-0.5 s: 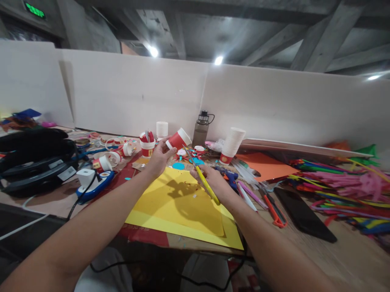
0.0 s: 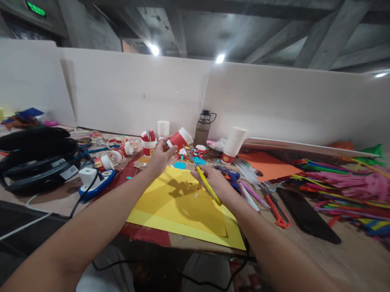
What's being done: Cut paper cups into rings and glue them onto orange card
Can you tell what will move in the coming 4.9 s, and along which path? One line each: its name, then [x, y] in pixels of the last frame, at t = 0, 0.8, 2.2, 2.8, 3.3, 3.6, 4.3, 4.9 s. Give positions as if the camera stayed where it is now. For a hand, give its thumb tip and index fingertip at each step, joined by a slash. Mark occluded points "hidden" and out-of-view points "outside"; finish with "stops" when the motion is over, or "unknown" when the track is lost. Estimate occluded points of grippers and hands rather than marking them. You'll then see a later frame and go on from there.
red and white paper cup: [179, 140] [179, 139] [178, 138] [180, 144] [180, 144] [183, 144] stops
left hand: [177, 146]/[173, 137] [177, 146]/[173, 136] [176, 144]/[172, 133] [172, 140]/[176, 144] [173, 141]/[176, 144] [179, 144]/[179, 146] stops

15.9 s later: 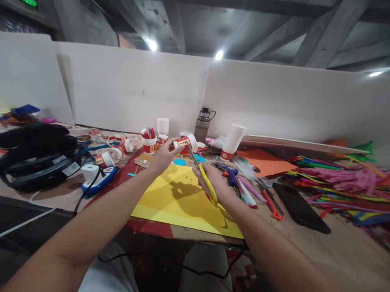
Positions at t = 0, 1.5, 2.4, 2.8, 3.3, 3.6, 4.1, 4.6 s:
red and white paper cup: [183, 145] [171, 148] [188, 162] [185, 158] [188, 166] [190, 169] [191, 183] [186, 187]
yellow-handled scissors: [202, 171] [198, 179] [196, 177] [196, 177] [203, 178] stops
red and white paper cup ring: hidden [196, 157] [196, 157] [196, 157] [196, 157] [196, 157] [190, 147] [122, 139]
left hand: [184, 146]/[182, 140] [167, 137]/[172, 142] [183, 152]/[189, 154] [179, 148]/[187, 153] [184, 154]/[196, 161] [186, 156]/[200, 164] [190, 168]/[206, 182] [181, 177]/[202, 185]
right hand: [191, 170]/[197, 175] [200, 179]/[198, 173] [203, 169]/[199, 167] [202, 170]/[199, 169] [204, 170]/[200, 167] [202, 163]/[199, 156] [194, 153]/[193, 152] [143, 127]/[144, 116]

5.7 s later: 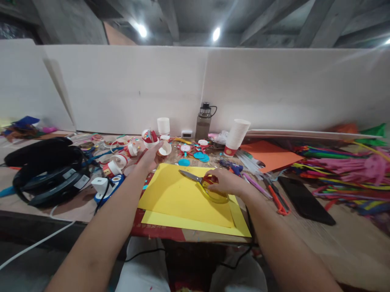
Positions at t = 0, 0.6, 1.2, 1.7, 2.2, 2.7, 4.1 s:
red and white paper cup: [163, 148] [152, 141] [178, 149] [184, 149] [178, 145] [178, 142] [182, 146]
yellow-handled scissors: [204, 182] [200, 173] [208, 162] [214, 166] [209, 173] [206, 175] [206, 176]
left hand: [164, 140]/[167, 144] [158, 139]/[154, 133] [175, 145]/[176, 139] [185, 156]/[180, 142] [180, 148]/[174, 138] [175, 143]/[173, 137] [182, 149]/[177, 139]
right hand: [209, 187]/[206, 179] [207, 182]/[202, 169] [204, 172]/[202, 157] [206, 168]/[205, 160] [200, 171]/[203, 172] [197, 174]/[199, 173] [197, 176]/[202, 179]

